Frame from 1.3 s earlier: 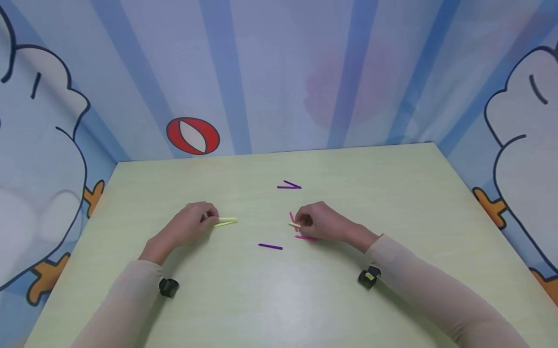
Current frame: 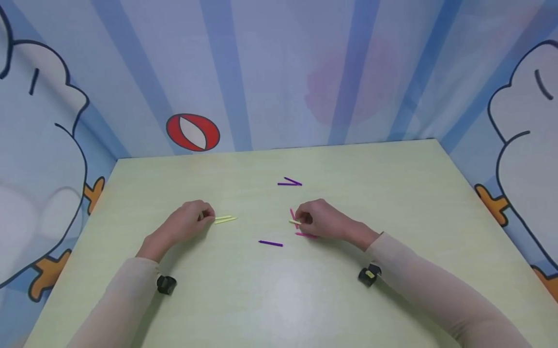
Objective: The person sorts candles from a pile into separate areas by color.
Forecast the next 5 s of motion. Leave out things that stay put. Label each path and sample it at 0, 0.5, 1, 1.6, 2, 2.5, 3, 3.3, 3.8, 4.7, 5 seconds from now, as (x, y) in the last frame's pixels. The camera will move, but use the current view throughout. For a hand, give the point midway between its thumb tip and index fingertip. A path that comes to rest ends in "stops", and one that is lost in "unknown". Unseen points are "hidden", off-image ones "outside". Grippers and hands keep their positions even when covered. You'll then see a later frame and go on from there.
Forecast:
yellow candle: (296, 222) (297, 222) (296, 222) (294, 224) (288, 226) (287, 231) (291, 236) stops
left hand: (219, 216) (229, 211) (250, 210) (264, 215) (269, 218) (276, 223) stops
right hand: (296, 221) (295, 221) (295, 221) (293, 223) (288, 223) (288, 223) (287, 226) (283, 232) (278, 239) (279, 241) (279, 232)

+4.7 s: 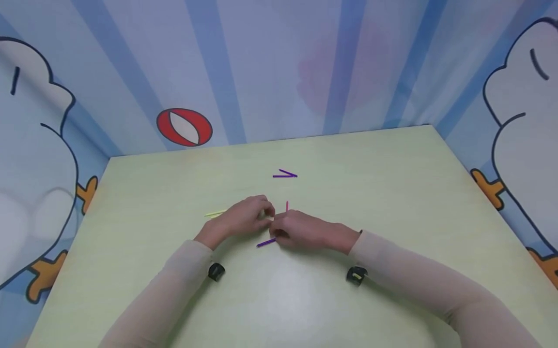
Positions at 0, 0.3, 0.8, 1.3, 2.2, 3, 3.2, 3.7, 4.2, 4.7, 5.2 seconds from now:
purple candle: (268, 243) (269, 234) (272, 225) (276, 203) (284, 189) (290, 179) stops
right hand: (275, 234) (275, 225) (278, 217) (284, 200) (291, 185) (295, 176) stops

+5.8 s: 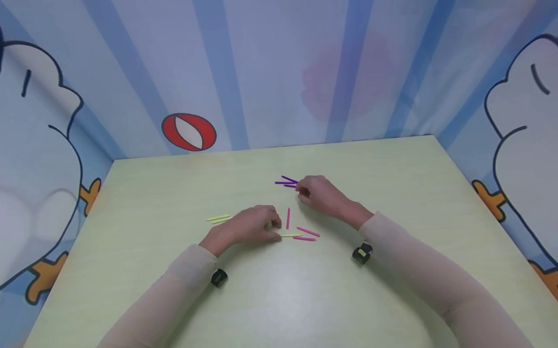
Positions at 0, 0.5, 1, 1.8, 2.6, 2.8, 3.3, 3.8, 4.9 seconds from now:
yellow candle: (290, 236) (290, 236) (290, 236) (293, 237) (288, 237) (284, 233) (273, 230) (255, 226) (230, 222)
left hand: (281, 229) (281, 229) (284, 231) (284, 231) (280, 230) (277, 228) (267, 225) (251, 222) (226, 220)
right hand: (296, 192) (297, 208) (301, 223) stops

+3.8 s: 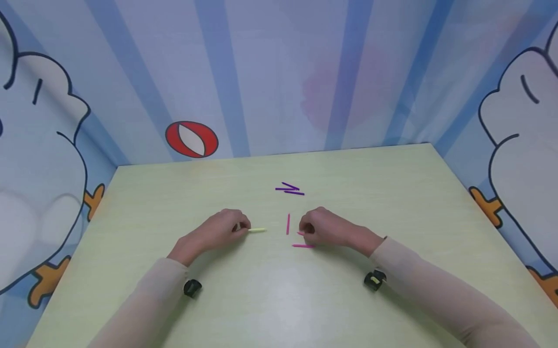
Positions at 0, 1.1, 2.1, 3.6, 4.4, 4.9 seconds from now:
yellow candle: (255, 230) (231, 226) (223, 229) hidden (221, 230) (221, 230)
left hand: (251, 227) (227, 224) (220, 227) (281, 221) (283, 223) (283, 226)

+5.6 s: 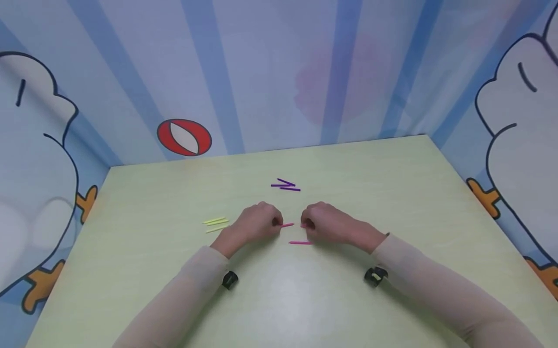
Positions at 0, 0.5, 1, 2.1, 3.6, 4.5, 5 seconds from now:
pink candle: (304, 226) (313, 220) (329, 214) (348, 211) hidden (354, 217) (354, 217)
right hand: (303, 224) (310, 219) (323, 213) (342, 210) (313, 213) (295, 235) (294, 235)

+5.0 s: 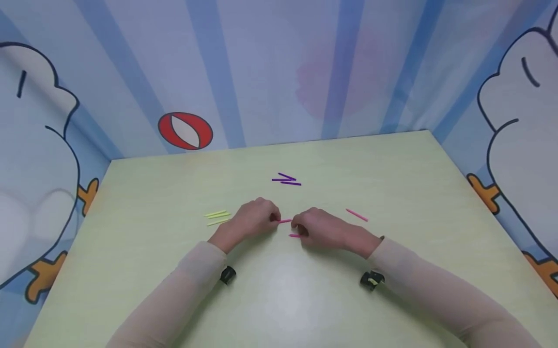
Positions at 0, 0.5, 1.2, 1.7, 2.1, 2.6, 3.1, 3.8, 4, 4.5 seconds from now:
pink candle: (297, 236) (297, 235) (307, 222) (326, 217) (341, 210) (352, 211) (353, 212) (353, 213) (353, 213) hidden
right hand: (295, 230) (296, 230) (304, 217) (322, 213) (337, 206) (345, 205) (350, 205) (350, 206) (350, 205) (335, 205)

